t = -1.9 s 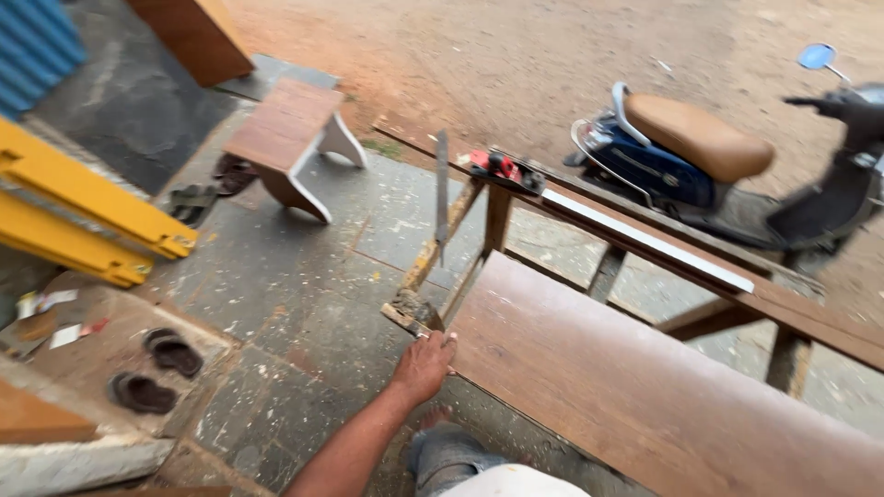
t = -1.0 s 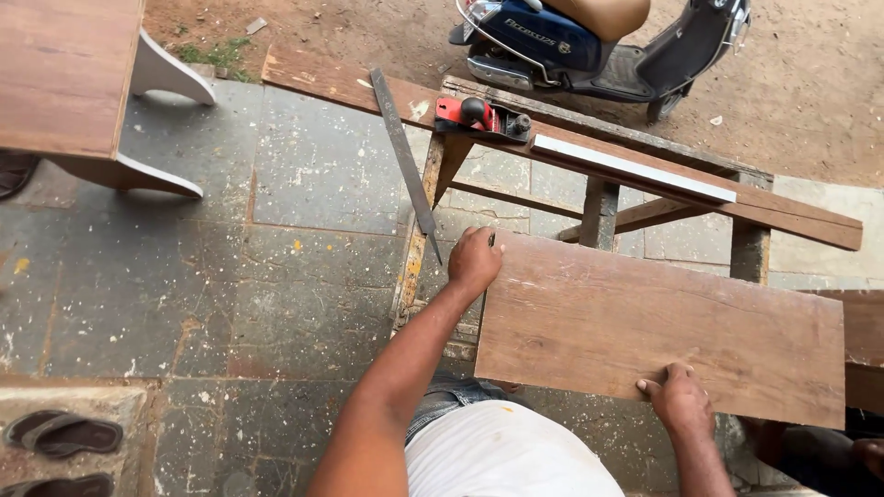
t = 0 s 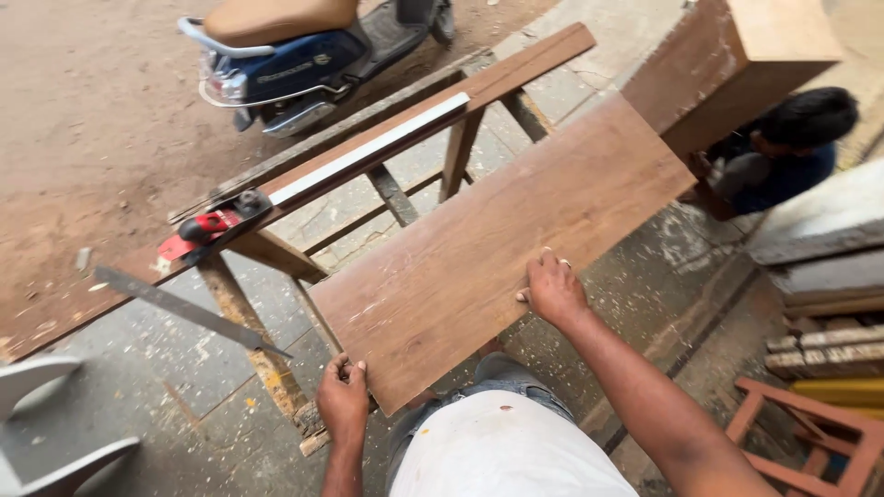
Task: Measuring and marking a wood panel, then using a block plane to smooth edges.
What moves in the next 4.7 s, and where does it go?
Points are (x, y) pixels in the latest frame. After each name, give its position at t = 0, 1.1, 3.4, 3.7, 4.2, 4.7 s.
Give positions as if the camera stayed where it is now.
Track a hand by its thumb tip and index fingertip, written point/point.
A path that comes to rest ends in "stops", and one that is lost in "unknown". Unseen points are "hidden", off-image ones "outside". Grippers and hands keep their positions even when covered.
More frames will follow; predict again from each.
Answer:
brown wood-grain laminate sheet: (500, 251) (500, 244) outside (535, 159) (408, 199) (409, 187)
narrow white-faced wood strip: (370, 150) (383, 145) (687, 60) (607, 233) (404, 274) (463, 317)
flat metal file: (191, 311) (191, 311) (191, 311) (191, 311) (196, 309) (186, 344)
left hand: (360, 364)/(344, 356) (389, 394)/(360, 398) (312, 413)/(308, 403) (248, 389)/(247, 385) (224, 315)/(230, 319) (215, 360)/(213, 354)
right hand: (517, 297)/(534, 272) (418, 152)/(404, 123) (706, 53)/(695, 60) (525, 195)/(520, 191) (363, 295)/(364, 293) (424, 331)/(444, 332)

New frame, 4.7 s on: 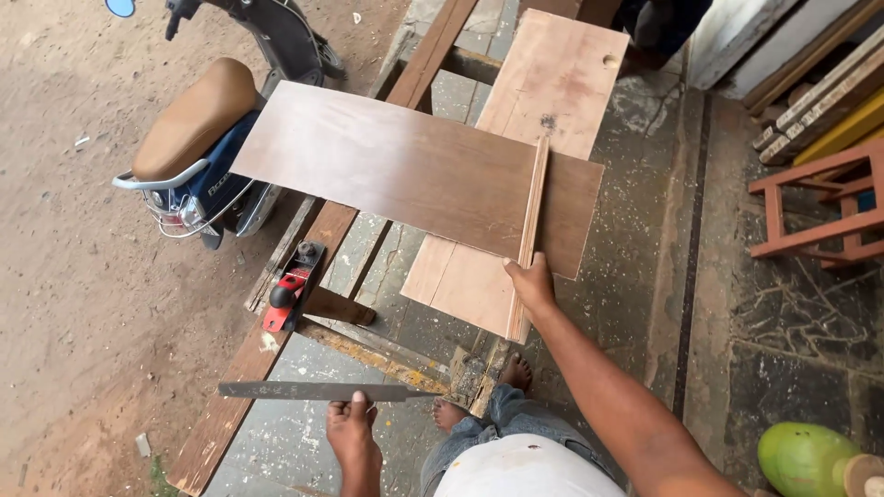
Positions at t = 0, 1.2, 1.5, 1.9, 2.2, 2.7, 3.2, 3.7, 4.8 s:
brown wood-grain laminate sheet: (421, 173) (421, 173) (421, 173) (421, 173) (421, 173) (417, 150) (401, 151) stops
narrow white-faced wood strip: (529, 237) (538, 227) (538, 227) (538, 218) (552, 237) (622, 266) (536, 192) (532, 205) (532, 205)
flat metal file: (329, 392) (439, 280) (396, 295) (422, 308) (414, 321) stops
red and black block plane: (293, 286) (293, 286) (293, 286) (293, 286) (293, 286) (293, 286) (293, 286) (293, 286) (542, 314)
left hand: (358, 392)/(353, 389) (455, 292)/(457, 293) (385, 292)/(393, 287) (399, 316)/(391, 305) (412, 248)/(397, 245) (398, 184)/(393, 187) (384, 194)/(380, 197) (395, 237)/(383, 226) (457, 259)/(443, 255)
right hand: (508, 263)/(523, 257) (471, 321)/(464, 278) (448, 319)/(448, 301) (502, 297)/(541, 279) (543, 298)/(556, 293) (585, 317)/(603, 306) (502, 266)/(531, 264) (542, 262)/(562, 251) (544, 288)/(530, 278)

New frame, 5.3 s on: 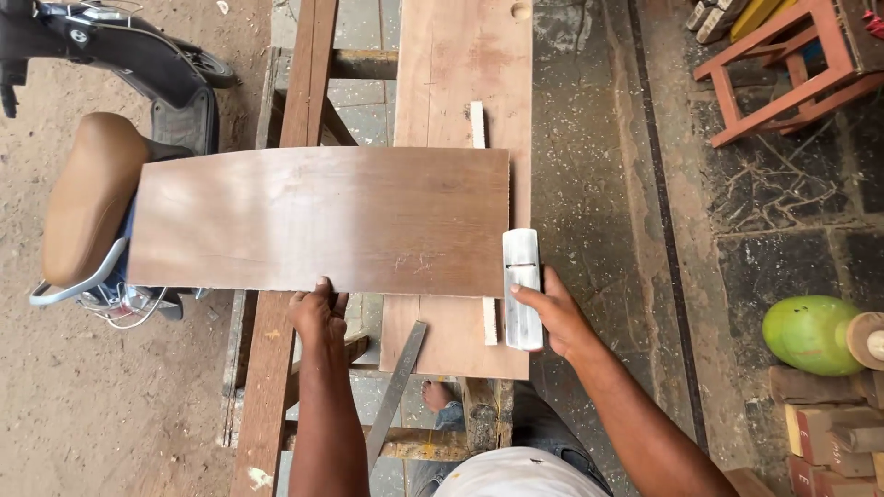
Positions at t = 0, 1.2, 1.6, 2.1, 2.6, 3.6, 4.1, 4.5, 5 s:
brown wood-grain laminate sheet: (325, 221) (311, 227) (305, 221) (302, 209) (309, 202) stops
red and black block plane: (522, 290) (546, 260) (515, 240) (509, 252) (495, 141) (502, 179) (497, 154) (508, 283) (495, 146)
left hand: (321, 279)/(317, 284) (422, 269)/(413, 249) (485, 263)/(474, 175) (483, 264)/(476, 175) (485, 260)/(479, 175) stops
right hand: (516, 290)/(520, 272) (539, 264)/(542, 245) (503, 250)/(524, 228) (495, 271)/(516, 232) (489, 150)/(509, 115) (493, 192)/(513, 157) (492, 166)/(510, 133) (497, 289)/(514, 249) (487, 153)/(506, 118)

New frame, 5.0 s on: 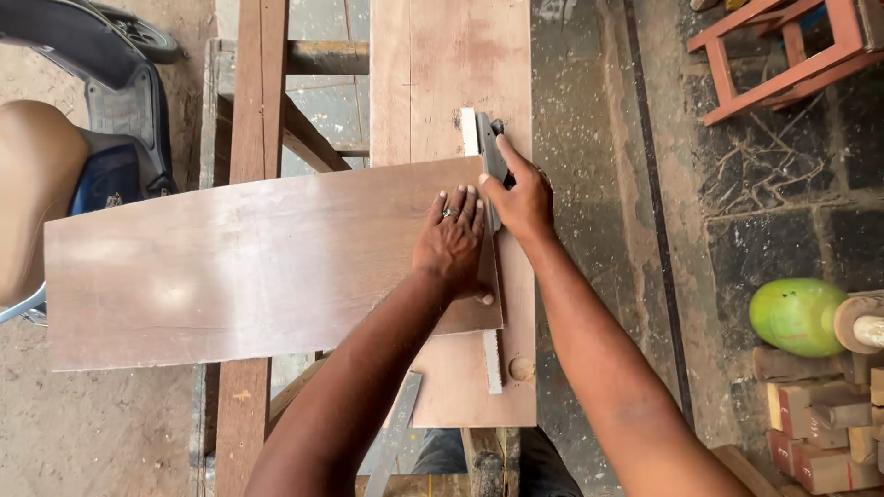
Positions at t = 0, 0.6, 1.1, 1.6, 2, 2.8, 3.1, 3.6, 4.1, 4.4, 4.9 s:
brown wood-grain laminate sheet: (276, 265) (282, 277) (271, 304) (222, 380) (222, 380) (266, 291) (276, 281) (271, 291) (281, 298) (264, 336) (154, 251)
narrow white-faced wood strip: (482, 251) (482, 251) (482, 251) (482, 251) (482, 251) (482, 251) (482, 251) (482, 251) (482, 251) (482, 251) (380, 245)
flat metal file: (394, 435) (394, 435) (394, 435) (394, 435) (394, 435) (372, 493) outside outside (305, 490) stops
red and black block plane: (493, 166) (491, 146) (495, 186) outside outside outside stops
left hand: (491, 305)/(480, 201) (493, 307)/(482, 201) (483, 371)/(454, 322) outside/(276, 496) outside outside outside outside (364, 484)/(339, 474) (340, 373)/(335, 352) outside
right hand: (484, 177)/(505, 134) (481, 158)/(502, 114) (488, 201)/(495, 147) outside outside (470, 292)/(504, 259) (472, 286)/(502, 255) (468, 291)/(493, 260) (479, 276)/(475, 260) (476, 354)/(464, 331) (382, 313)/(375, 285)

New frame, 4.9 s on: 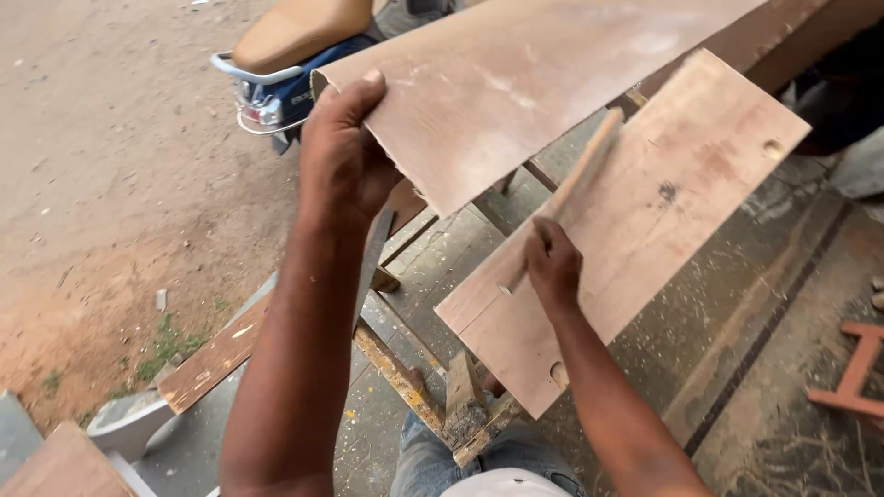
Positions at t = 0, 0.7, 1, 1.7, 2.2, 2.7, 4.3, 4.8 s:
brown wood-grain laminate sheet: (532, 69) (446, 245) (561, 260) (640, 254) (645, 232) (646, 225) (687, 230) (681, 224)
narrow white-faced wood strip: (564, 200) (551, 137) stops
left hand: (377, 86)/(377, 75) (347, 284)/(372, 198) (409, 296)/(431, 258) (540, 408)/(492, 401) (530, 413)/(504, 402) (551, 419)/(531, 411) (546, 429)/(542, 429) (547, 428)/(541, 427)
right hand: (530, 236)/(538, 219) (636, 168)/(536, 168) (789, 212)/(753, 199) (716, 246)/(717, 253) (808, 174)/(831, 147) (799, 149)/(791, 122) unknown

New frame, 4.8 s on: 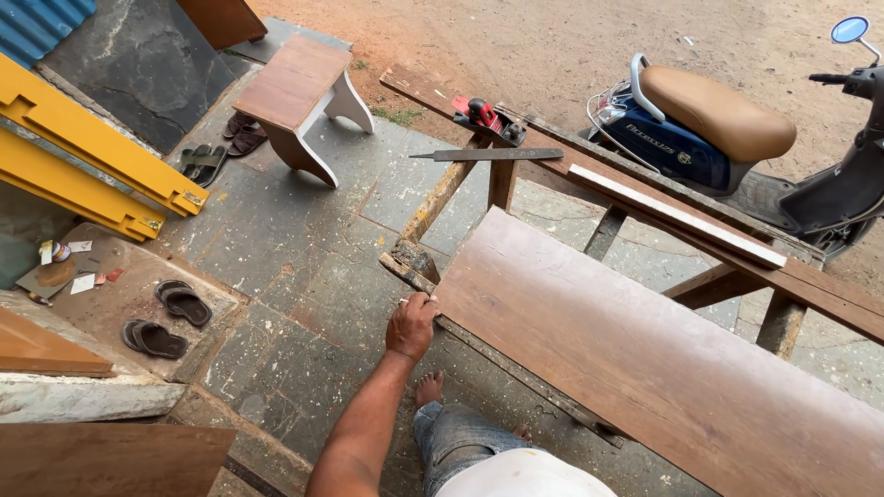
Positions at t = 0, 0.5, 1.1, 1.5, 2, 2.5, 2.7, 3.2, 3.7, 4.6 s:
brown wood-grain laminate sheet: (660, 362) (651, 357) (617, 326) (604, 315) (601, 305) (591, 308) (617, 318) (604, 331) (632, 349) (651, 363)
left hand: (433, 308)/(432, 305) (430, 309)/(430, 301) (478, 235)/(468, 214) (483, 224)/(484, 206) (446, 265)/(442, 255) (431, 289)/(424, 276) (457, 279)/(455, 247) (454, 335)/(460, 298) unknown

